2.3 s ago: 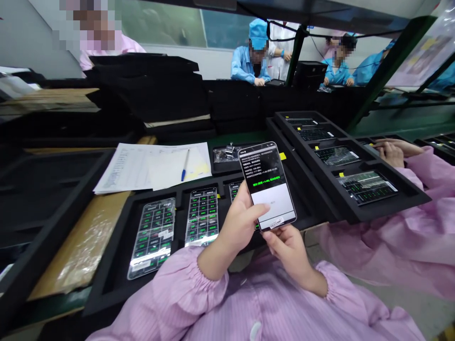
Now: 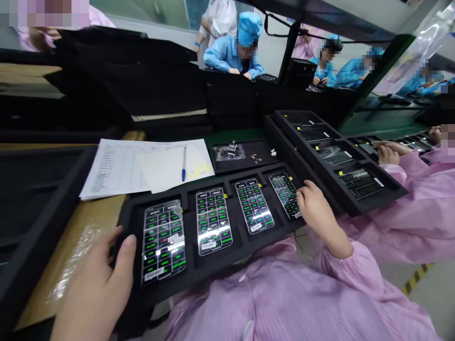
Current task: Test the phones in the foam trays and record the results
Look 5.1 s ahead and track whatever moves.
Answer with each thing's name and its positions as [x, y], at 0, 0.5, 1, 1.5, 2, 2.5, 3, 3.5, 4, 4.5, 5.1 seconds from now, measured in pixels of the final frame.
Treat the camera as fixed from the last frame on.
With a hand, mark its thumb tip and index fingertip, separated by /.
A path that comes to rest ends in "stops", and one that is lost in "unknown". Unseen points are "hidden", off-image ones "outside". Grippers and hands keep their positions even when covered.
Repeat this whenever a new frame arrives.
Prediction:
left hand: [130, 233]/[121, 228] [137, 224]/[119, 215] unknown
right hand: [299, 192]/[295, 195] [292, 194]/[297, 194] [285, 188]/[289, 189] [284, 188]/[289, 189] [268, 195]/[287, 189] [268, 195]/[286, 184] [267, 195]/[285, 181] [239, 212]/[259, 185] [241, 209]/[260, 181] [230, 212]/[251, 183] [256, 208]/[248, 201]

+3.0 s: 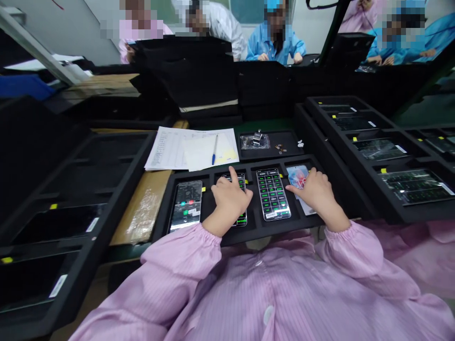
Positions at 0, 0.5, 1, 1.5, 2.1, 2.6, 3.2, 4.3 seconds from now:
left hand: [246, 188]/[228, 168] [246, 188]/[230, 168] [164, 208]/[171, 189] [185, 216]/[188, 198] [192, 224]/[196, 211] [188, 224]/[190, 197] [221, 216]/[229, 195] [178, 214]/[182, 190]
right hand: [288, 186]/[310, 174] [257, 198]/[280, 174] [260, 195]/[282, 170] [249, 196]/[271, 171] [273, 196]/[267, 188] [307, 191]/[298, 181] [324, 196]/[313, 189] [318, 195]/[315, 182]

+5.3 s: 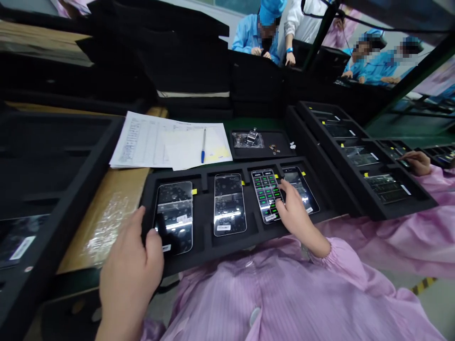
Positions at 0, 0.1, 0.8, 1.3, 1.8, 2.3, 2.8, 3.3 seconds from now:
right hand: [279, 200]/[279, 181] [279, 201]/[278, 182] [280, 204]/[279, 182] [282, 204]/[274, 188] [279, 161]/[266, 155] [260, 134]/[250, 135] [261, 133]/[250, 129] [261, 135]/[252, 131]

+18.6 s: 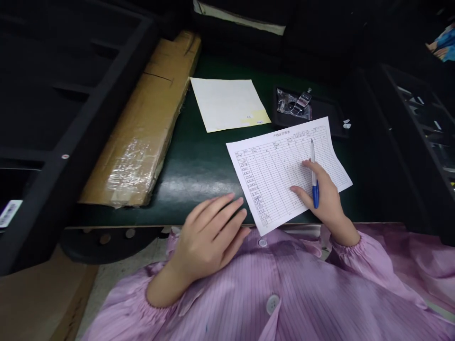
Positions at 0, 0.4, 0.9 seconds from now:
blue-capped ballpoint pen: [314, 174] [324, 179] [304, 167]
left hand: [248, 228]/[250, 214] [255, 225]/[256, 207] [255, 222]/[254, 205]
right hand: [293, 188]/[304, 163] [311, 172]/[294, 168] [258, 165]/[271, 183]

